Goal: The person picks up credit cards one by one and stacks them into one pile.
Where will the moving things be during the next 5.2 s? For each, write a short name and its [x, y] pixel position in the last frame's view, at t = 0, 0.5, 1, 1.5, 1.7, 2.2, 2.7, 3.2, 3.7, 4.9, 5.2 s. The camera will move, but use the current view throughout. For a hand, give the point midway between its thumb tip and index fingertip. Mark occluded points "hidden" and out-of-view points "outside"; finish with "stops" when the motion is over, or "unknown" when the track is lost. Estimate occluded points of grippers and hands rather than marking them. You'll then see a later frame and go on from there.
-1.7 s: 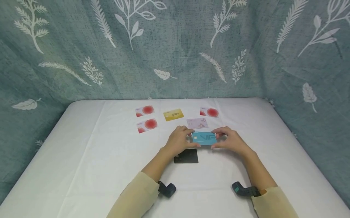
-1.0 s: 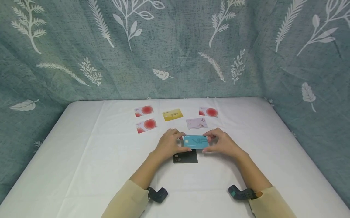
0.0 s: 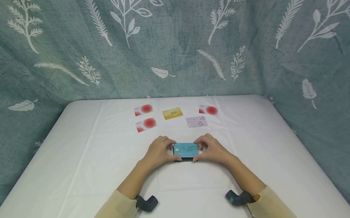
left hand: [182, 150] [182, 153] [181, 155] [182, 155] [181, 154] [181, 153] [181, 153] [181, 146] [185, 137] [194, 120] [194, 121]
right hand: [197, 150] [196, 153] [197, 154] [198, 154] [198, 154] [198, 154] [198, 154] [200, 145] [203, 135] [204, 120] [205, 120]

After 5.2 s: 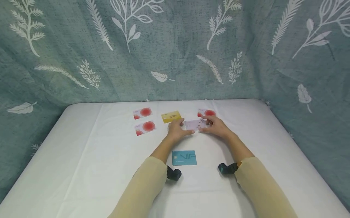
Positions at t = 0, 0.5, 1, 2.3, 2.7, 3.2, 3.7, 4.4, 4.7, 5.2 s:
pale pink patterned card: [195, 125] [195, 125] [194, 127] [194, 127] [193, 128] [193, 131] [191, 134] [188, 137] [188, 139] [187, 142]
left hand: [192, 124] [191, 125] [191, 126] [190, 127] [190, 128] [190, 132] [188, 134] [185, 137] [185, 138] [183, 142]
right hand: [203, 123] [204, 124] [204, 126] [202, 127] [202, 129] [202, 131] [201, 134] [199, 138] [199, 140] [198, 143]

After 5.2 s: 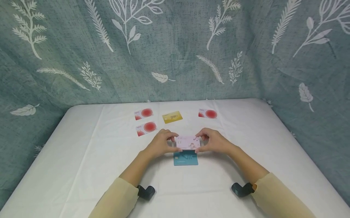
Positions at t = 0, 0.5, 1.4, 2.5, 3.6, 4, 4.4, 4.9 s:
pale pink patterned card: [188, 142] [187, 145] [186, 149] [186, 155] [185, 157] stops
left hand: [184, 142] [183, 145] [182, 149] [182, 155] stops
right hand: [199, 143] [199, 146] [198, 149] [197, 155] stops

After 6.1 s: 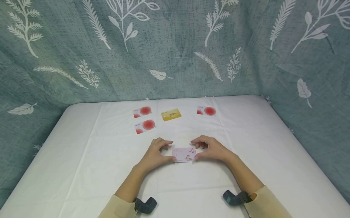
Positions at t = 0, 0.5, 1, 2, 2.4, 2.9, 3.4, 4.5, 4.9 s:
left hand: [179, 149] [177, 145] [174, 137] [172, 126] [171, 122] [171, 120] [167, 119] stops
right hand: [196, 149] [197, 142] [194, 135] [191, 125] [188, 123] [183, 120] [179, 115] stops

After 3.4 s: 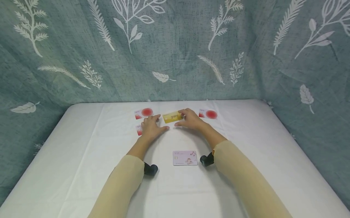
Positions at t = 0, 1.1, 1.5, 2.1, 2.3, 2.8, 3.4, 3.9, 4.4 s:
gold card: [173, 117] [172, 118] [173, 120] [173, 122] [173, 123] stops
right hand: [180, 118] [181, 116] [182, 118] [184, 120] [183, 122] stops

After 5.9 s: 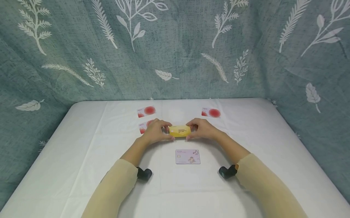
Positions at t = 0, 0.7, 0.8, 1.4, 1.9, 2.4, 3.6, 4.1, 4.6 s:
gold card: [180, 131] [182, 136] [183, 137] [185, 144] [188, 149] [188, 153] [188, 156] stops
left hand: [177, 132] [179, 137] [179, 138] [180, 145] [183, 149] [183, 153] stops
right hand: [190, 131] [193, 137] [194, 138] [196, 145] [198, 149] [199, 154] [198, 157] stops

